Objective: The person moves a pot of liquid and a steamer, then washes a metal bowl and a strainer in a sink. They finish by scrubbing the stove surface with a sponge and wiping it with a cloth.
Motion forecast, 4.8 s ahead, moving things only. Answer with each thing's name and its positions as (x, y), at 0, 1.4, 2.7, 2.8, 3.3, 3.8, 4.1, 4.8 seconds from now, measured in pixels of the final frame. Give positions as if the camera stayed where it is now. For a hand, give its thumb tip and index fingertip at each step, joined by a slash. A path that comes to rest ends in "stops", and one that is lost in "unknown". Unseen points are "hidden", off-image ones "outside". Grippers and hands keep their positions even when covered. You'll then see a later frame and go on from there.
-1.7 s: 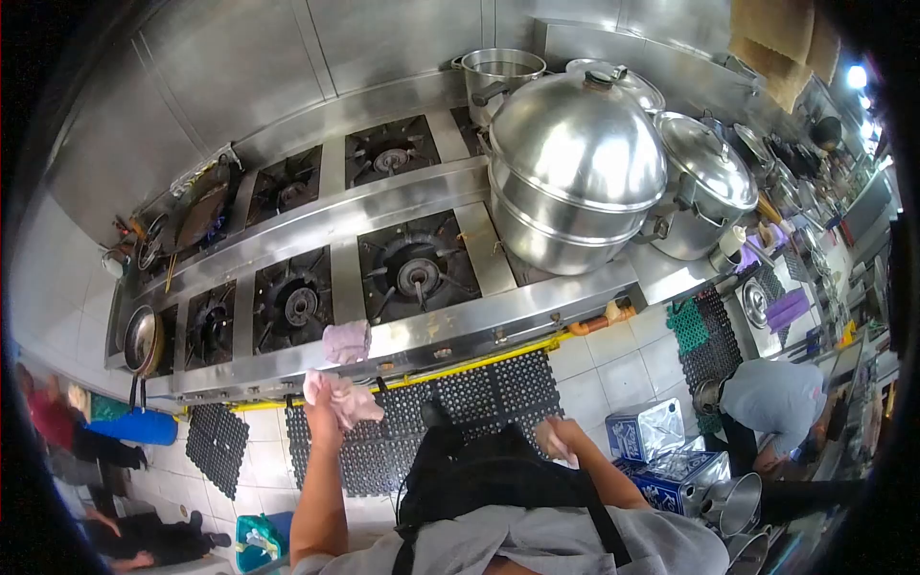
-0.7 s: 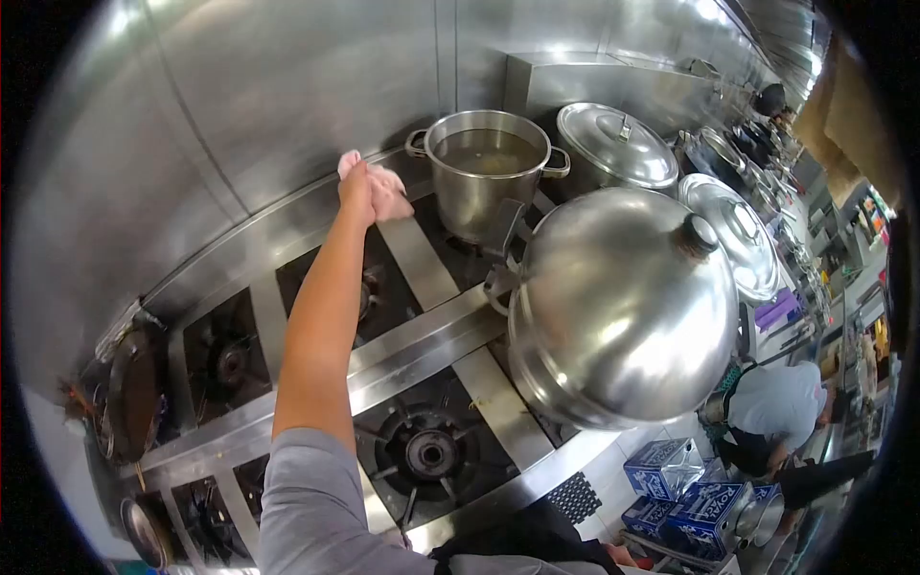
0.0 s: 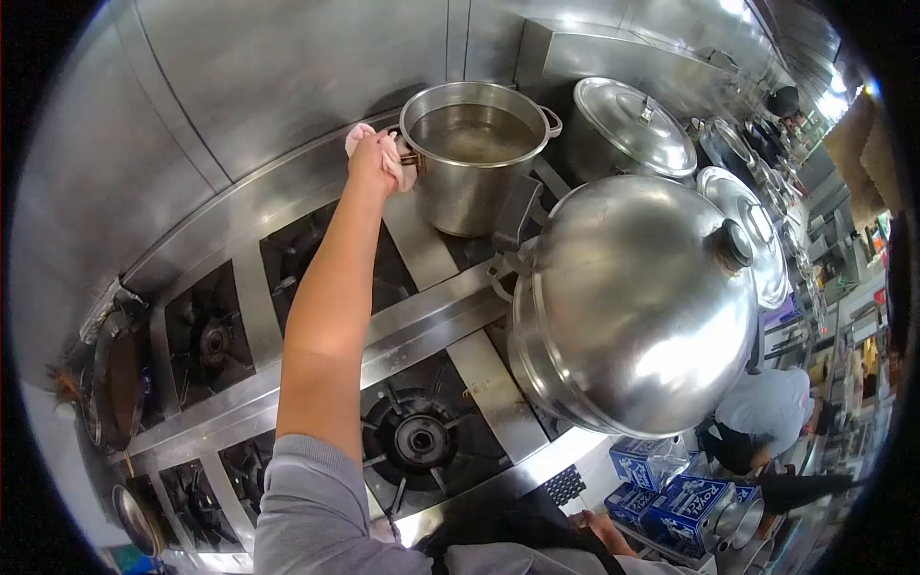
open steel stockpot of broth: (471, 155) (333, 231) (259, 409) (269, 468) outside outside outside hidden
crumpled pink cloth: (382, 157) (244, 260) (204, 472) (224, 531) outside hidden hidden hidden
folded stained pale pink cloth: hidden (579, 522) (350, 376) (348, 431) outside outside hidden hidden
left hand: (387, 130)/(377, 133) (231, 229)/(233, 231) (188, 450)/(193, 444) (205, 514)/(210, 506) outside unknown
right hand: (589, 525)/(585, 527) (569, 513)/(567, 515) (339, 313)/(298, 335) (327, 374)/(293, 398) outside unknown

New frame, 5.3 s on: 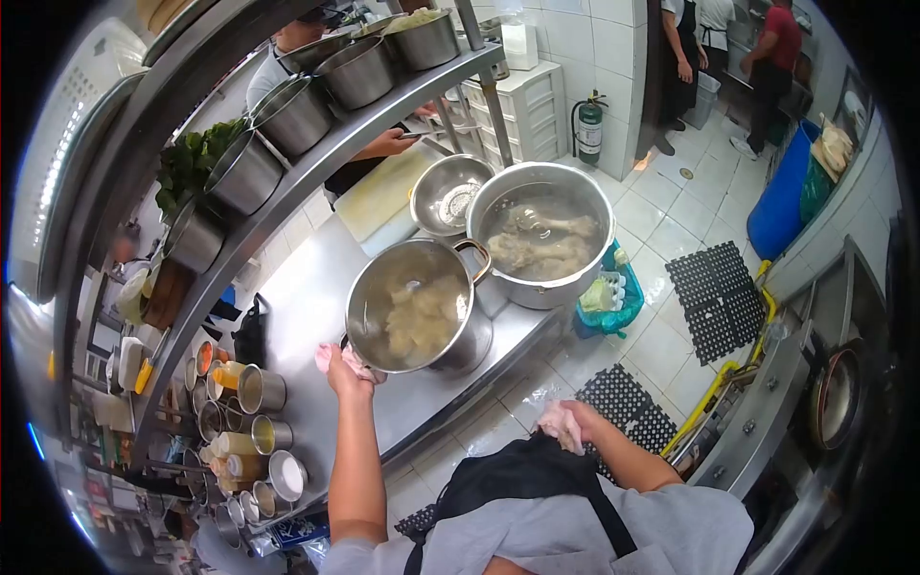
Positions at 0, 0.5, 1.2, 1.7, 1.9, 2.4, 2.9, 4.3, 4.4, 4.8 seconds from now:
crumpled pink cloth: (349, 361) (360, 364) (463, 538) outside outside outside hidden hidden hidden outside
folded stained pale pink cloth: (561, 425) (586, 451) outside outside outside outside outside hidden hidden hidden
left hand: (335, 344)/(343, 339) (340, 349)/(357, 347) (476, 533)/(487, 536) outside outside unknown
right hand: (559, 403)/(545, 409) (594, 428)/(582, 432) outside outside outside unknown

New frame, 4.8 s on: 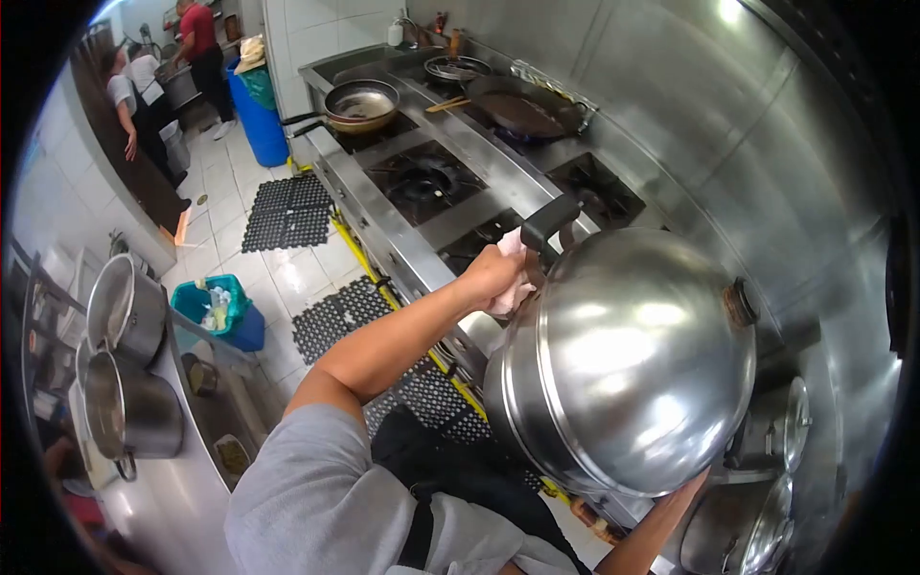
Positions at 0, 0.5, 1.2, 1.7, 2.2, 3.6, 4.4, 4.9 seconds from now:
large steel steamer with domed lid: (621, 362) (493, 221) (433, 128) (431, 136) stops
crumpled pink cloth: (510, 273) (357, 172) (358, 82) (330, 112) hidden hidden (328, 458) (331, 468)
folded stained pale pink cloth: hidden hidden (511, 186) (531, 184) (450, 461) (483, 518) (549, 476) (524, 486)
left hand: (523, 258)/(529, 262) (365, 147)/(375, 152) (365, 79)/(374, 87) (333, 95)/(336, 99) (307, 251)/(311, 258) (353, 451)/(347, 447) (317, 478)/(315, 469) (336, 461)/(332, 464)
right hand: (698, 447)/(690, 436) (611, 275)/(599, 268) (535, 166)/(528, 167) (539, 177)/(536, 184) (479, 440)/(468, 438) (500, 515)/(497, 520) (577, 466)/(570, 470) (519, 485)/(519, 473)

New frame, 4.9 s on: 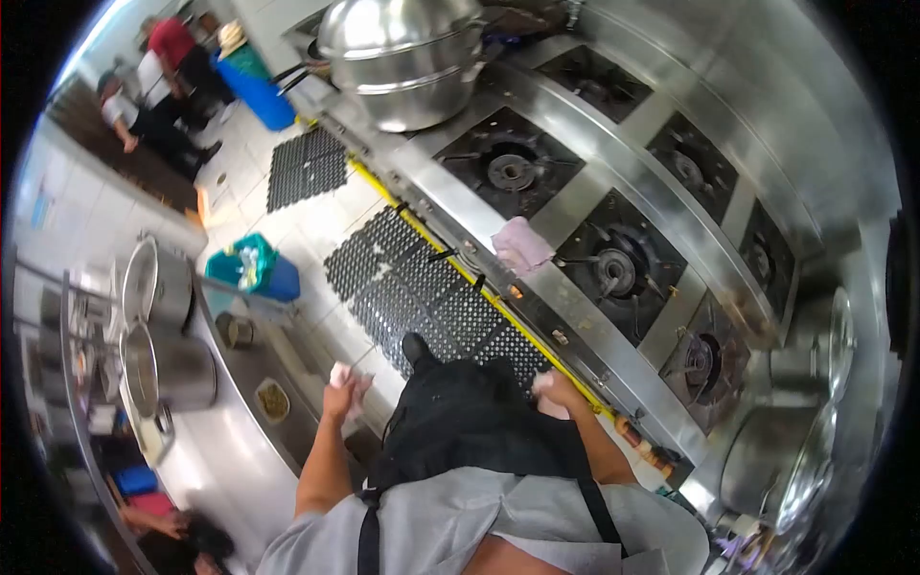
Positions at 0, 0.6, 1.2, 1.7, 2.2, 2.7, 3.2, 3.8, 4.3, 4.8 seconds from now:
crumpled pink cloth: (349, 387) (355, 346) (354, 310) (325, 338) hidden hidden hidden hidden hidden hidden
folded stained pale pink cloth: (549, 395) (515, 276) (515, 279) (368, 327) (229, 509) (258, 528) stops
lilac cloth: (522, 244) (522, 244) (522, 244) (522, 244) (508, 242) (506, 255) (351, 346) (457, 331) (479, 352) (413, 339)
left hand: (352, 378)/(351, 383) (329, 333)/(346, 322) (302, 299)/(345, 274) (326, 340)/(322, 315) (219, 502)/(211, 515) (347, 406)/(329, 393) (333, 326)/(349, 325) (432, 338)/(431, 317) (463, 348)/(456, 339) (392, 335)/(388, 313)
right hand: (540, 393)/(541, 380) (521, 279)/(499, 252) (524, 276)/(492, 247) (372, 306)/(356, 299) (498, 270)/(492, 238) (491, 247)/(487, 239) (369, 358)/(361, 320) (490, 334)/(501, 327) (499, 344)/(503, 331) (439, 326)/(434, 318)

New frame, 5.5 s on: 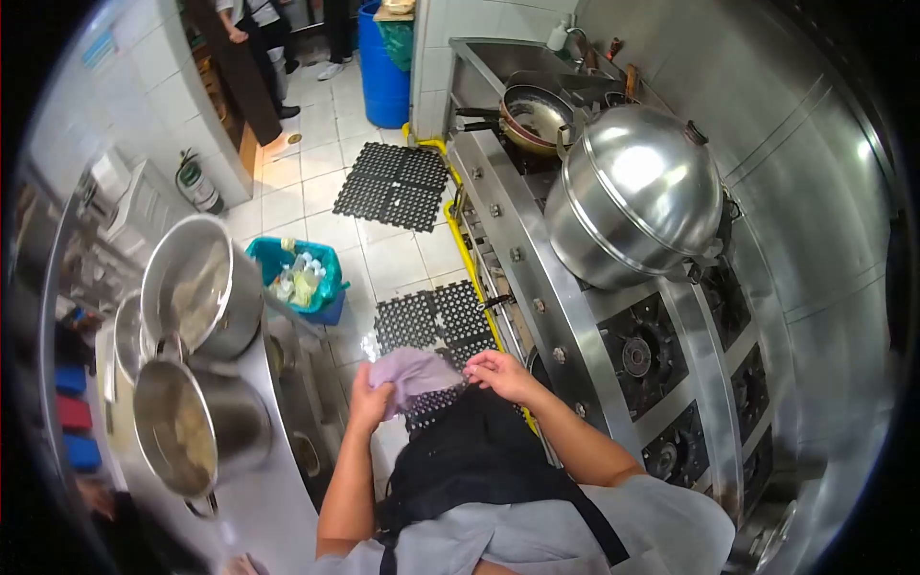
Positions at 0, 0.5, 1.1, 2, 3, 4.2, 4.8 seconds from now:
lilac cloth: (414, 377) (340, 283) (339, 98) (393, 35) (557, 57) hidden (488, 36)
left hand: (394, 389)/(389, 374) (327, 296)/(326, 293) (322, 118)/(319, 122) (384, 51)/(384, 53) (565, 59)/(567, 67) (556, 18)/(567, 24) (496, 16)/(507, 23)
right hand: (473, 370)/(469, 367) (437, 215)/(433, 221) (469, 41)/(468, 40) (485, 31)/(488, 32) (443, 68)/(440, 74) (343, 138)/(341, 139) (318, 199)/(320, 200)

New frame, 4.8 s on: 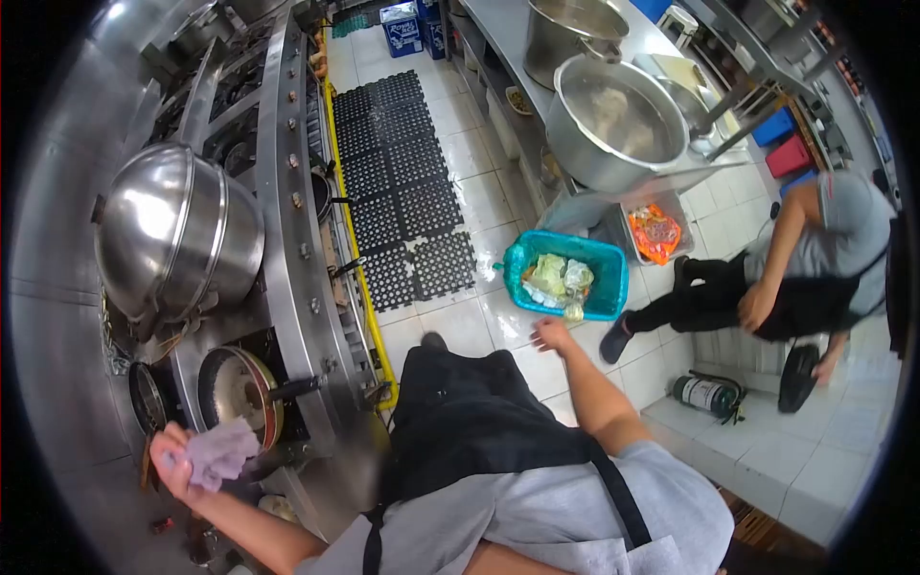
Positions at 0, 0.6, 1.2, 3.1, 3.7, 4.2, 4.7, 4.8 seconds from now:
lilac cloth: (218, 451) (347, 81) (328, 172) (389, 60) hidden hidden hidden hidden
metal saucepan with long handle: hidden hidden hidden (352, 24) (334, 130) (289, 340) (262, 570) (253, 572)
left hand: (182, 464)/(178, 450) (348, 79)/(346, 79) (329, 162)/(326, 169) (377, 61)/(380, 67) (438, 143)/(439, 148) (490, 244)/(494, 247) (538, 311)/(544, 308) (549, 337)/(556, 333)
right hand: (533, 323)/(532, 329) (503, 237)/(506, 245) (426, 29)/(431, 36) outside (347, 82)/(345, 81) (313, 212)/(312, 215) (277, 535)/(275, 526) (271, 551)/(268, 545)

